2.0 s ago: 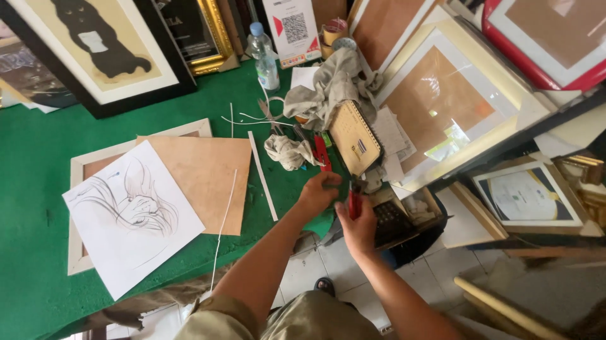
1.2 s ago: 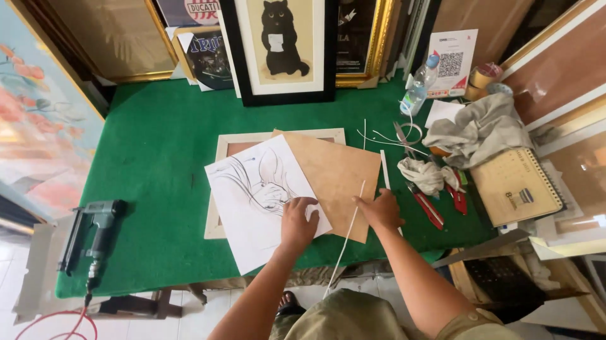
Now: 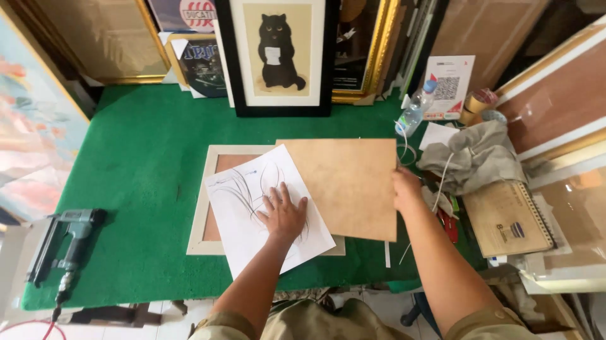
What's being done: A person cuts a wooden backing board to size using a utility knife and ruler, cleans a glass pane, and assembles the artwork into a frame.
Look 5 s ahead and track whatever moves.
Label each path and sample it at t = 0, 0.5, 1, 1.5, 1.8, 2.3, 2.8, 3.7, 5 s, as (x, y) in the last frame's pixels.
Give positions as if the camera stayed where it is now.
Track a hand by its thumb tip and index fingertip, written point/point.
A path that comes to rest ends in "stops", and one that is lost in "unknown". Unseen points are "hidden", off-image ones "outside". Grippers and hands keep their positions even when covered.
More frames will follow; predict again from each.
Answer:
pale plywood board: (341, 189) (348, 93) (194, 81) (152, 80) (143, 53) (149, 53) stops
portrait sketch on white paper: (268, 212) (265, 218) (280, 215) (280, 215) (280, 215) (280, 215) (274, 214) (257, 210) (246, 204)
left hand: (304, 199)/(283, 186) (259, 170)/(238, 166) (125, 117)/(113, 105) (110, 100)/(90, 94) (100, 75)/(78, 62) (109, 124)/(142, 145) (198, 195)/(191, 201) (231, 199)/(217, 192) (324, 192)/(319, 180)
right hand: (389, 171)/(388, 167) (419, 79)/(415, 71) (260, 62)/(260, 55) (203, 68)/(207, 66) (190, 51)/(209, 48) (213, 119)/(226, 113) (306, 185)/(312, 181) (312, 143)/(319, 142) (379, 194)/(385, 191)

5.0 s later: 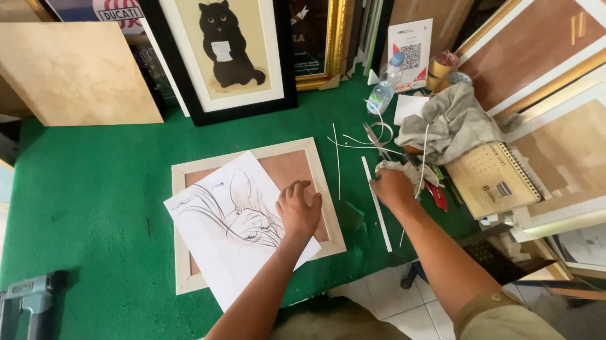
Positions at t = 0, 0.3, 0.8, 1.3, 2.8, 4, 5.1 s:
red utility knife: (404, 206) (404, 206) (404, 206) (404, 206) (404, 206) (310, 159) hidden
reddish-brown backing board: (286, 179) (286, 179) (286, 179) (286, 179) (286, 179) (286, 179) (295, 189)
wide white paper strip: (377, 204) (374, 208) (308, 155) (347, 175) (294, 147) (328, 175) (328, 175)
left hand: (319, 195)/(310, 183) (314, 199)/(305, 186) (287, 208)/(277, 196) (279, 203)/(270, 191) (283, 185)/(277, 171) (293, 183)/(284, 163) (297, 133)/(291, 144)
right hand: (371, 182)/(376, 178) (363, 183)/(368, 182) (323, 155)/(325, 157) (311, 159)/(314, 156) (308, 158)/(315, 160) (316, 161)/(321, 162) (345, 163)/(356, 156)

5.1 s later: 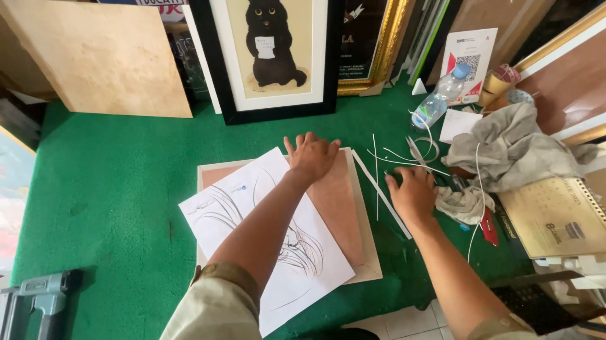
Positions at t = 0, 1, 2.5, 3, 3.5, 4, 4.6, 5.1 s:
portrait sketch on white paper: (267, 241) (198, 198) (210, 87) stops
reddish-brown backing board: (331, 203) (294, 137) (295, 87) stops
small crumpled rag: (463, 203) (463, 203) (462, 183) (390, 219) (281, 231) (329, 235) (345, 241) (211, 177)
left hand: (340, 143)/(329, 153) (113, 174)/(115, 182) (342, 188)/(321, 167) (370, 207)/(373, 214) (193, 277)/(197, 270) (162, 296)/(193, 295) (189, 273)/(179, 252) (193, 261)/(191, 239)
right hand: (386, 179)/(398, 173) (329, 127)/(327, 121) (471, 184)/(475, 189) (405, 204)/(383, 206) (281, 245)/(285, 233) (324, 245)/(334, 235) (336, 252)/(347, 245) (208, 185)/(215, 185)

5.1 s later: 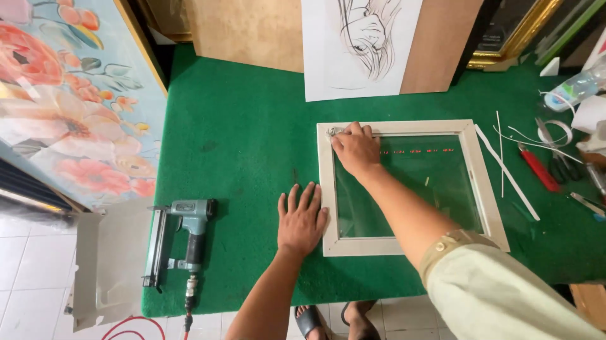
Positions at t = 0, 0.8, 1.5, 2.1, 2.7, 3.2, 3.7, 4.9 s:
small crumpled rag: (338, 133) (557, 236) (521, 140) (342, 143) (430, 202) (484, 242) (442, 229) (351, 221)
left hand: (325, 210)/(319, 189) (328, 211)/(317, 190) (333, 202)/(327, 177) (323, 197)/(323, 175) (325, 197)/(324, 174) (334, 204)/(325, 178) (333, 204)/(324, 177) (332, 199)/(327, 173)
right hand: (334, 141)/(337, 142) (536, 233)/(541, 230) (516, 145)/(516, 151) (330, 151)/(331, 144) (418, 201)/(422, 199) (473, 244)/(474, 243) (422, 232)/(419, 223) (349, 231)/(347, 226)

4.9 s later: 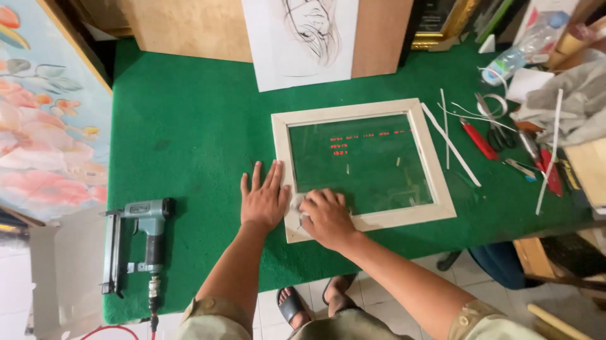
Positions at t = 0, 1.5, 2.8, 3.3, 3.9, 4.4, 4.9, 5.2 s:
portrait sketch on white paper: (303, 36) (310, 11) (427, 77) (353, 168) (364, 171) (368, 174) (367, 172) (374, 174)
small crumpled rag: (299, 206) hidden (539, 194) stops
left hand: (287, 188)/(281, 163) (227, 217)/(242, 185) (333, 40)/(310, 74) (299, 185)/(286, 169) (337, 218)/(318, 192) (354, 202)/(340, 175) (354, 179)/(344, 158) (359, 166)/(344, 144)
right hand: (306, 217)/(304, 212) (324, 24)/(318, 14) (383, 112)/(382, 111) (361, 211)/(358, 195) (400, 204)/(401, 182) (390, 192)/(388, 171) (376, 173)/(373, 156) (388, 149)/(385, 130)

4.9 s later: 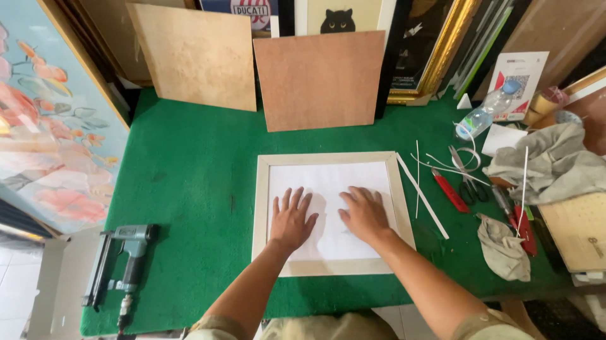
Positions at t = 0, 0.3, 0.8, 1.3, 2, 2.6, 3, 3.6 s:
portrait sketch on white paper: (329, 211) (336, 212) (332, 212) (333, 249) stops
reddish-brown backing board: (319, 81) (319, 81) (319, 81) (318, 80) (318, 86) (332, 194) (345, 169) (335, 193)
left hand: (317, 215)/(311, 195) (321, 204)/(312, 183) (289, 195)/(271, 179) (252, 106)/(246, 104) (255, 83)/(262, 85) (261, 193)/(262, 183) (257, 168)/(253, 162) (271, 197)/(268, 192)
right hand: (341, 211)/(340, 195) (355, 190)/(355, 172) (374, 177)/(379, 164) (346, 79)/(356, 82) (372, 88)/(385, 84) (392, 195)/(400, 184) (424, 173)/(432, 159) (390, 197)/(401, 191)

